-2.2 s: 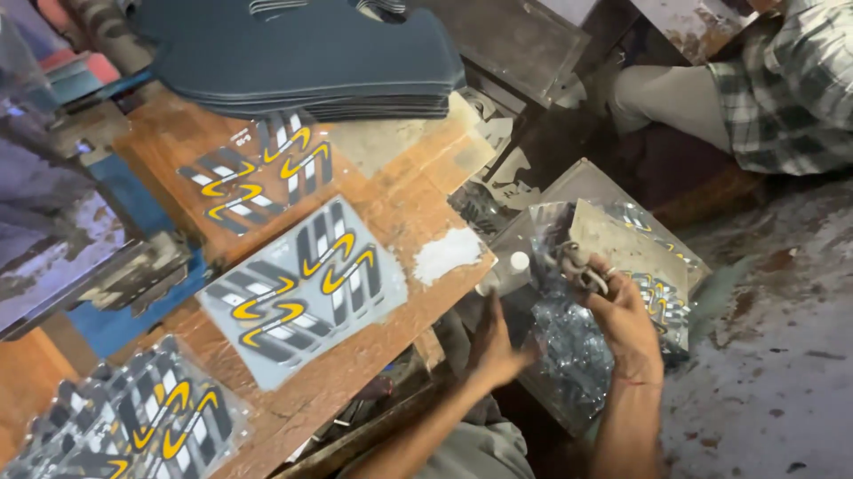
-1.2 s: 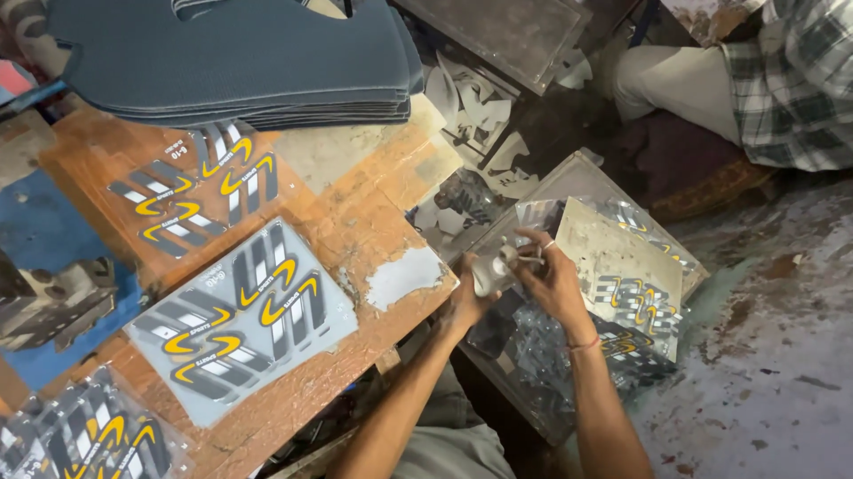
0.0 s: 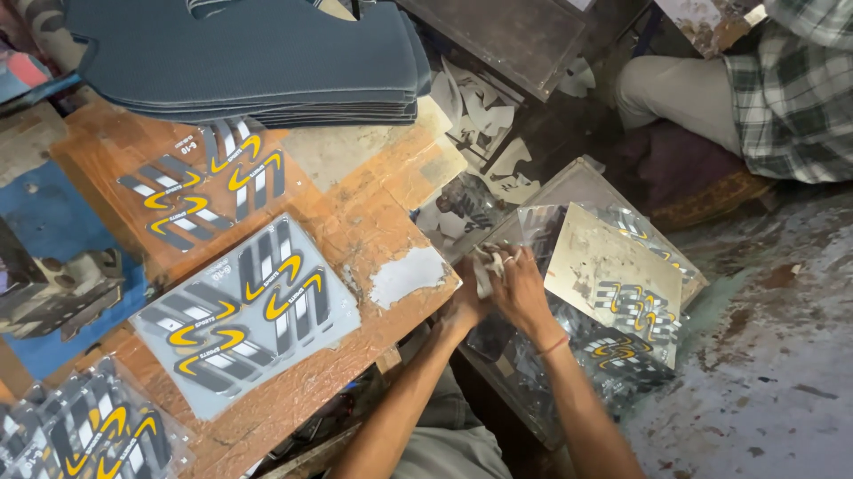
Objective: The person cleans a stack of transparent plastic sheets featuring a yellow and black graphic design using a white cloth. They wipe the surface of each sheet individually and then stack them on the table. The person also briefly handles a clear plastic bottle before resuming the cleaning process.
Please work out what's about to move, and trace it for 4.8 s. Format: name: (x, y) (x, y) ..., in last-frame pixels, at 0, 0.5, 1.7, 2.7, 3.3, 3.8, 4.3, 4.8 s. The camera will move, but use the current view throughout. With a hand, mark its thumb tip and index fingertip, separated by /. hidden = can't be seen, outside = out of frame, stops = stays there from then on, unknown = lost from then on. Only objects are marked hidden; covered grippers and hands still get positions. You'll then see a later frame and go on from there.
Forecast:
small dirty white cloth: (493, 263) (510, 252) (512, 244) (487, 253) (481, 259) (479, 262) (498, 269) (551, 236)
clear plastic bottle with white cap: (482, 277) (488, 279) (496, 302) (497, 336) (493, 339) (493, 341) (492, 290) (489, 296)
left hand: (498, 291)/(475, 256) (501, 294)/(479, 258) (514, 298)/(480, 265) (506, 299)/(487, 303) (500, 300)/(478, 308) (501, 304)/(473, 317) (512, 300)/(479, 265) (484, 315)/(470, 267)
right hand: (492, 272)/(490, 249) (508, 259)/(505, 242) (519, 250)/(512, 234) (493, 249)/(489, 257) (486, 257)/(488, 262) (482, 266)/(480, 267) (501, 269)/(499, 260) (567, 235)/(551, 240)

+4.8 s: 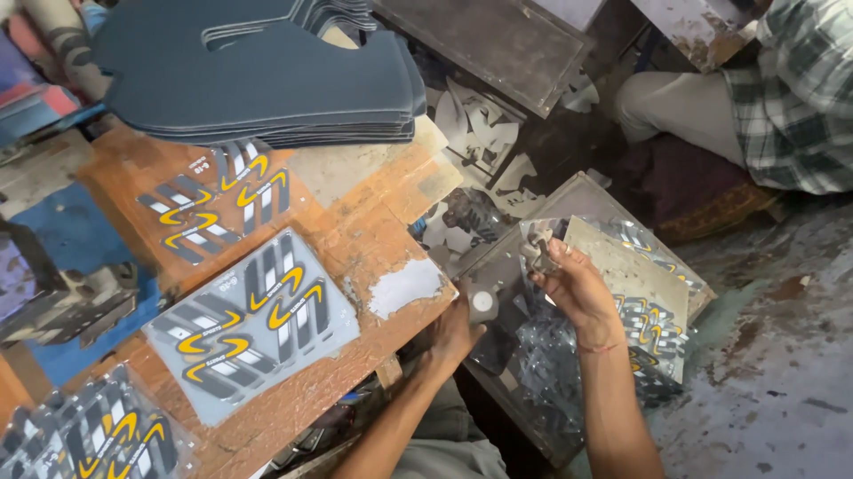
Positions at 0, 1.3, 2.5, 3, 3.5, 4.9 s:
small dirty white cloth: (540, 246) (267, 315) (383, 227) (479, 271) (261, 322) (437, 242)
clear plastic bottle with white cap: (481, 307) (288, 447) stops
transparent sheet with yellow and black graphic: (251, 326) (251, 326) (251, 326) (140, 473) outside outside
transparent sheet with yellow and black graphic: hidden hidden hidden (285, 311) (285, 311) (283, 331)
left hand: (479, 328)/(463, 280) (226, 333)/(166, 298) (251, 310)/(234, 302) (79, 461)/(58, 448) (241, 289)/(213, 260) (250, 299)/(242, 298)
right hand: (555, 245)/(539, 250) (290, 317)/(258, 304) (384, 230)/(385, 217) (484, 284)/(482, 271) (276, 325)/(256, 316) (433, 251)/(439, 240)

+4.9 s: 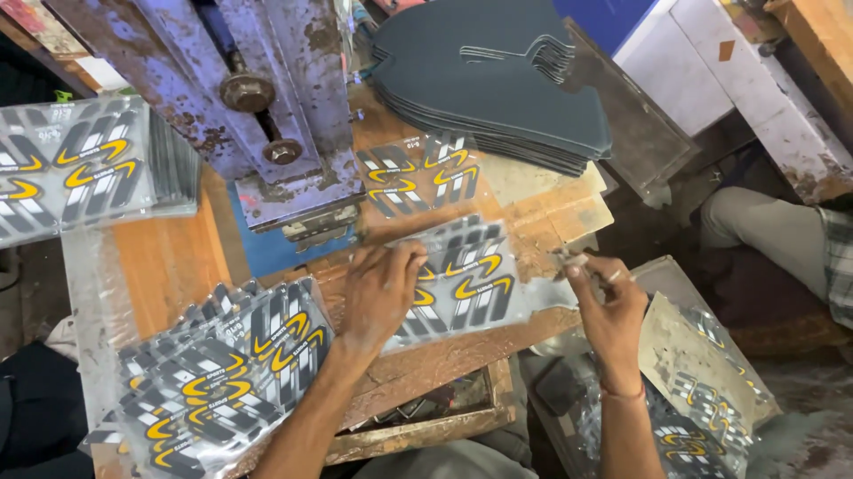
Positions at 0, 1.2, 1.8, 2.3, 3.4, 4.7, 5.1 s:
small dirty white cloth: (576, 265) (461, 286) (496, 218) (493, 284) (581, 288) (500, 301) (557, 242)
transparent sheet with yellow and black graphic: (445, 290) (251, 367) (251, 367) (251, 367) (251, 367) hidden hidden
transparent sheet with yellow and black graphic: hidden (436, 282) (436, 282) (436, 282) (359, 386) (248, 368) (248, 368)
left hand: (422, 257)/(416, 254) (424, 287)/(409, 240) (431, 265)/(428, 242) (430, 260)/(424, 249) (344, 389)/(328, 388) (424, 261)/(423, 248) (442, 272)/(436, 264)
right hand: (571, 271)/(577, 264) (473, 291)/(467, 285) (495, 221)/(495, 207) (494, 287)/(488, 285) (576, 293)/(582, 286) (498, 314)/(494, 296) (552, 249)/(561, 244)

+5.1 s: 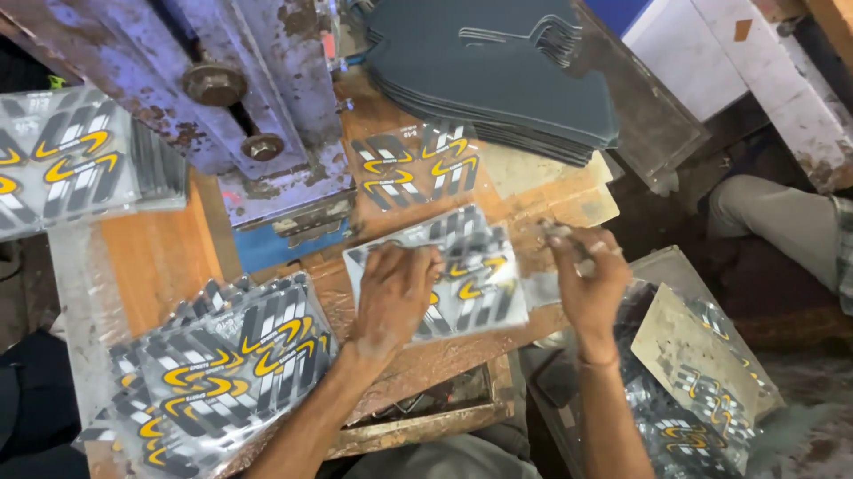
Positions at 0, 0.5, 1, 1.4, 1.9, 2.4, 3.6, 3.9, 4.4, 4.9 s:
small dirty white cloth: (557, 234) (573, 270) (569, 282) (534, 303) (556, 306) (483, 270) (531, 226) (586, 273) (427, 284) (503, 257)
transparent sheet with yellow and black graphic: (444, 285) (448, 333) (317, 376) (242, 379) (210, 389) (210, 389) (210, 389) (210, 389) hidden hidden
transparent sheet with yellow and black graphic: hidden hidden (425, 321) (425, 321) (433, 283) (428, 278) (428, 278) (343, 329) (236, 370) (236, 370)
left hand: (437, 266)/(430, 258) (440, 347)/(444, 335) (262, 343)/(260, 323) (324, 334)/(288, 294) (404, 272)/(394, 253) (408, 251)/(402, 221) (399, 250)/(397, 240) (306, 307)/(312, 291) (410, 261)/(404, 227) (406, 254)/(403, 230)
right hand: (552, 241)/(562, 236) (570, 277)/(576, 271) (568, 292)/(572, 288) (538, 314)/(540, 295) (560, 318)/(562, 304) (496, 277)/(496, 254) (530, 233)/(535, 220) (587, 288)/(595, 278) (434, 299)/(428, 286) (504, 263)/(511, 262)

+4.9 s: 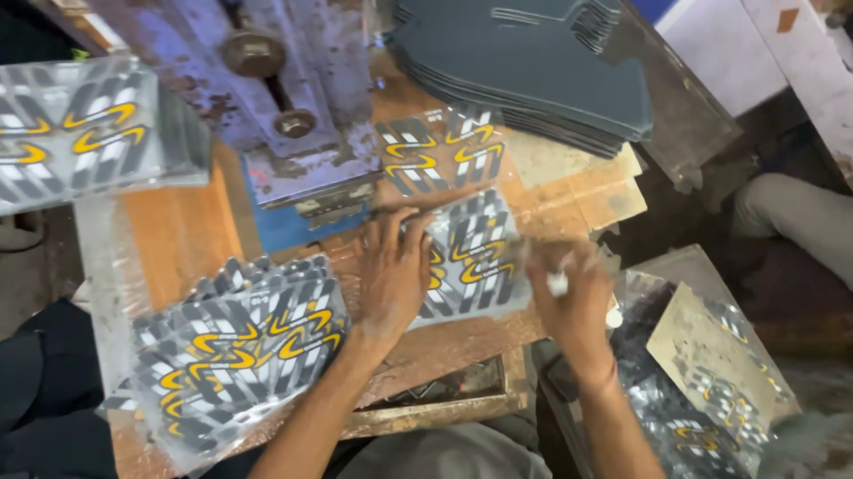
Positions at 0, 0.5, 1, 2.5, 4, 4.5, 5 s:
small dirty white cloth: (530, 253) (531, 221) (577, 289) (569, 199) (456, 282) (534, 208) (505, 270)
transparent sheet with yellow and black graphic: (446, 261) (446, 261) (267, 347) (241, 357) hidden hidden hidden
transparent sheet with yellow and black graphic: hidden hidden (445, 257) (435, 247) (190, 366) stops
left hand: (430, 245)/(428, 221) (429, 245)/(427, 234) (336, 289)/(322, 244) (422, 242)/(434, 215) (433, 266)/(429, 224) (431, 257)/(415, 224) (419, 247)/(406, 215)
right hand: (531, 259)/(538, 259) (535, 227)/(539, 227) (588, 297)/(598, 289) (565, 205)/(571, 195) (462, 296)/(458, 284) (532, 210)/(535, 197) (499, 278)/(499, 268)

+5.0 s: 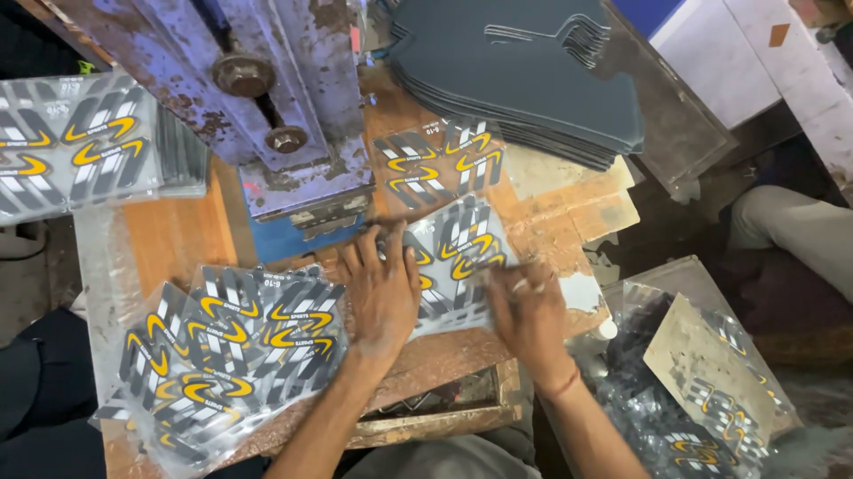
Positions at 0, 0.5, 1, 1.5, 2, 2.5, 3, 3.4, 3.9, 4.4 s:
small dirty white cloth: (494, 277) (570, 262) (506, 281) (453, 197) (490, 251) (572, 259) (574, 286) (556, 298) (519, 279) (444, 225)
transparent sheet with yellow and black graphic: (439, 270) (431, 284) (255, 351) (255, 351) (255, 351) (255, 351) (255, 351) hidden hidden hidden
transparent sheet with yellow and black graphic: hidden hidden (433, 268) (433, 268) (433, 268) (441, 284) (439, 332) (259, 359) (251, 376) (251, 376)
left hand: (412, 255)/(399, 224) (404, 279)/(400, 278) (394, 281)/(372, 228) (407, 250)/(399, 222) (413, 251)/(414, 235) (425, 276)/(424, 270) (433, 363)/(436, 346) (280, 319)/(269, 277) (417, 236)/(410, 224) (410, 239)/(400, 226)
right hand: (489, 284)/(489, 274) (574, 271)/(586, 263) (511, 290)/(508, 272) (436, 209)/(443, 208) (491, 262)/(485, 250) (573, 266)/(583, 259) (570, 292)/(582, 287) (557, 308)/(567, 299) (519, 289)/(528, 279) (443, 241)/(449, 236)

